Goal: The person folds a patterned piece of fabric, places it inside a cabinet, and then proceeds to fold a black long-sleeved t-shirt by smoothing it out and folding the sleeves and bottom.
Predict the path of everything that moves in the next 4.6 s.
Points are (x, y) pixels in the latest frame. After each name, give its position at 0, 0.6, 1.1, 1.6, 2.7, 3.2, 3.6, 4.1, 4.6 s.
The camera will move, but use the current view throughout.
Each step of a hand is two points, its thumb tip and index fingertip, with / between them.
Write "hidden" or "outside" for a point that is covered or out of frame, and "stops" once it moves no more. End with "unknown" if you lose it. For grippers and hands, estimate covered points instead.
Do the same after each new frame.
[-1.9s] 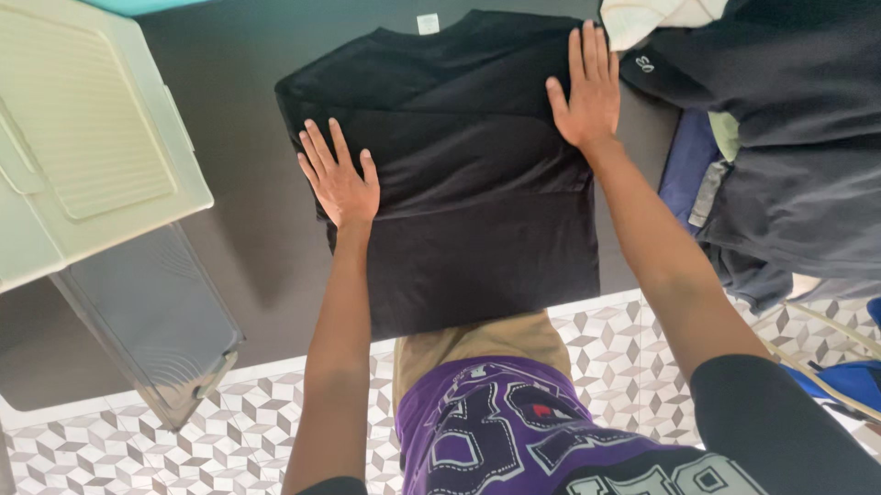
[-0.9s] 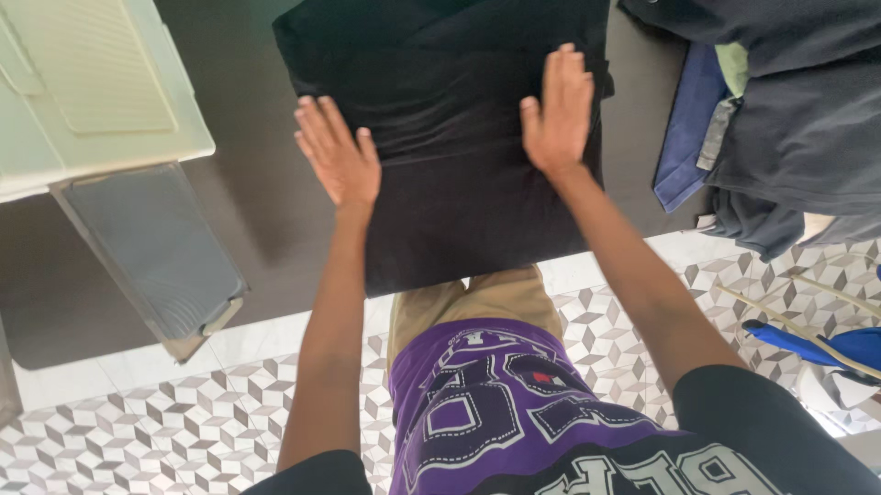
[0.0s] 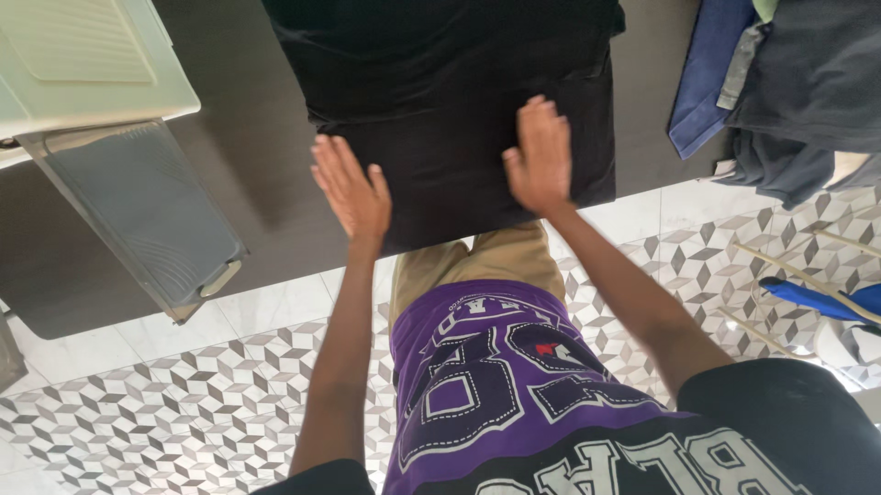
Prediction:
left hand: (374, 167)/(337, 140) (393, 190)/(364, 161) (396, 110)/(363, 79) (385, 69)/(350, 37) (437, 163)/(415, 129) (394, 191)/(369, 165) (395, 190)/(369, 164) (390, 199)/(364, 174) (426, 82)/(409, 40)
right hand: (508, 154)/(528, 110) (595, 153)/(625, 117) (514, 110)/(528, 66) (506, 66)/(521, 21) (477, 165)/(487, 124) (593, 128)/(615, 92) (540, 154)/(556, 119) (541, 165)/(557, 130) (517, 50)/(536, 4)

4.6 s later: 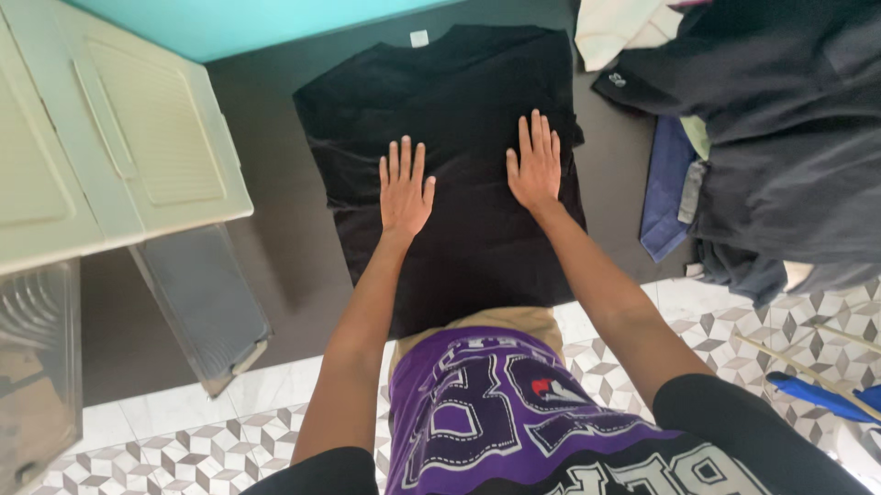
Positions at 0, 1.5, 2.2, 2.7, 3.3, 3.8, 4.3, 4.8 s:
black long-sleeved t-shirt: (452, 172) (452, 172) (452, 172) (452, 172) (452, 172) (452, 172) (452, 172) (411, 159)
left hand: (431, 176)/(418, 144) (352, 151)/(323, 121) (394, 244)/(374, 216) (420, 264)/(400, 235) (377, 297)/(355, 274) (422, 289)/(400, 267) (544, 271)/(528, 258) (549, 262)/(533, 255)
right hand: (510, 152)/(525, 118) (502, 125)/(514, 84) (490, 228)/(496, 194) (462, 257)/(467, 223) (535, 263)/(546, 235) (530, 281)/(531, 252) (542, 191)/(549, 165) (537, 73)/(544, 80)

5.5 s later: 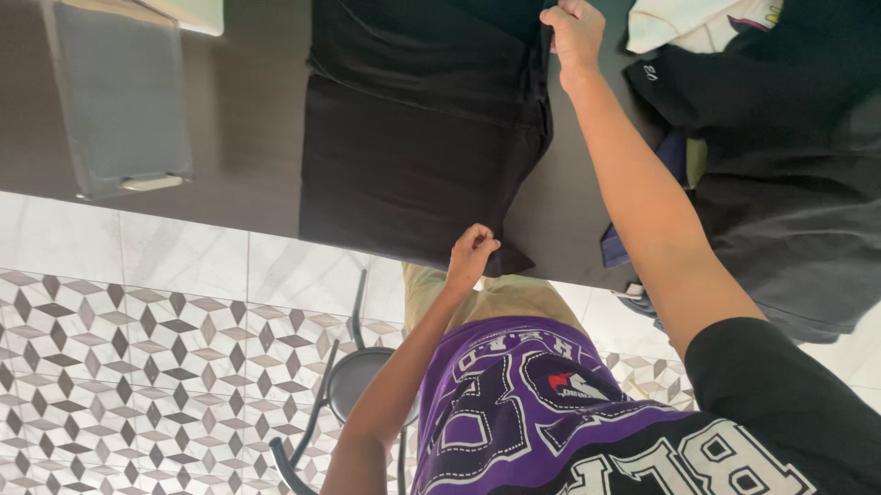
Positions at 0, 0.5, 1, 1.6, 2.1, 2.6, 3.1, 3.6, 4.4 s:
black long-sleeved t-shirt: (424, 99) (461, 131) (444, 137) (438, 116) (426, 110) (424, 113) (428, 113) (436, 112) (464, 146)
left hand: (495, 242)/(490, 243) (498, 256)/(493, 253) (495, 256)/(491, 256) (493, 235)/(494, 230) (479, 228)/(474, 225) (478, 240)/(479, 236) (474, 237)/(470, 206) (430, 243)/(438, 217) (367, 242)/(345, 220)
right hand: (548, 17)/(558, 20) (567, 131)/(564, 115) (526, 281)/(530, 261) (488, 281)/(488, 263) (512, 251)/(508, 242) (503, 201)/(506, 205) (502, 211)/(513, 210) (508, 234)/(520, 229) (528, 250)/(541, 242)

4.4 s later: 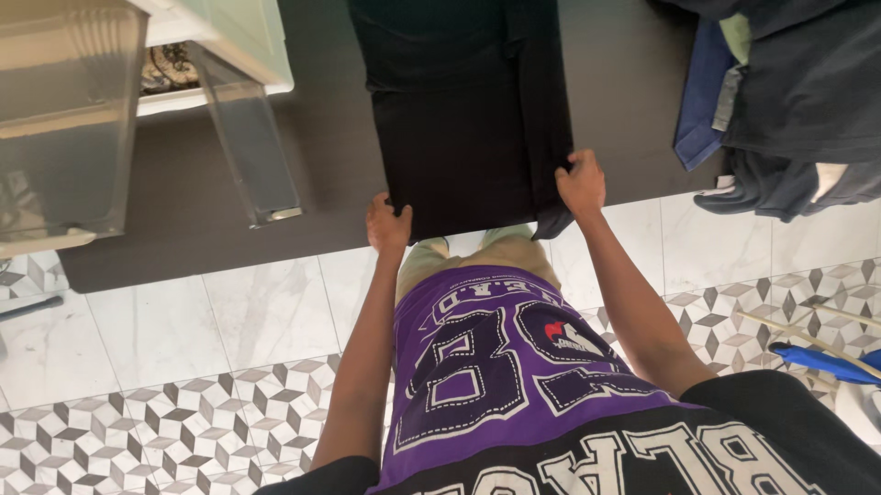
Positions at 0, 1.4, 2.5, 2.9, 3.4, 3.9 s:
black long-sleeved t-shirt: (468, 83) (494, 37) (515, 62) (504, 70) (477, 72) (470, 63)
left hand: (408, 208)/(384, 194) (437, 181)/(424, 158) (454, 218)/(440, 190) (444, 226)/(436, 208) (474, 220)/(468, 200) (420, 169)/(430, 179)
right hand: (560, 172)/(570, 161) (382, 9)/outside (469, 19)/(484, 21) (469, 145)/(481, 122) (456, 153)/(462, 141) (451, 167)/(459, 165)

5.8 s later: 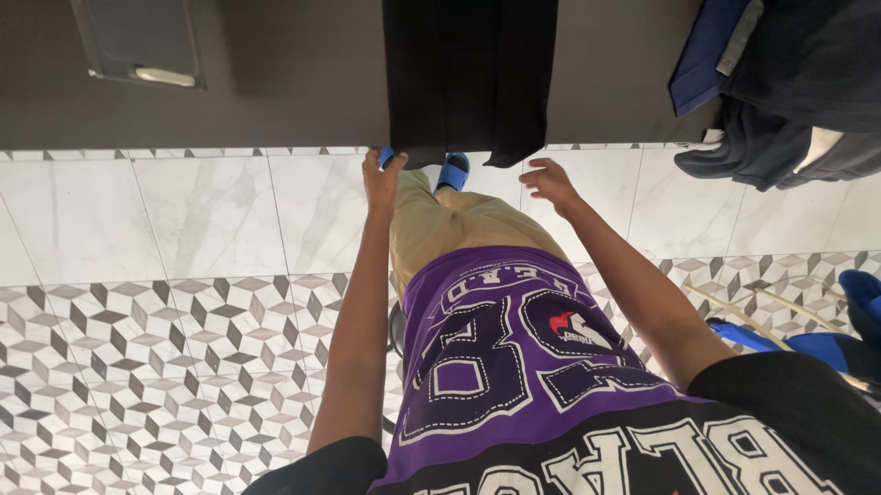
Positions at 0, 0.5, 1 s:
black long-sleeved t-shirt: (468, 39) (459, 64) (466, 92)
left hand: (402, 154)/(380, 147) (412, 185)/(403, 190) (420, 232)/(418, 231)
right hand: (518, 175)/(524, 163) (521, 171)/(520, 169) (521, 217)/(518, 226)

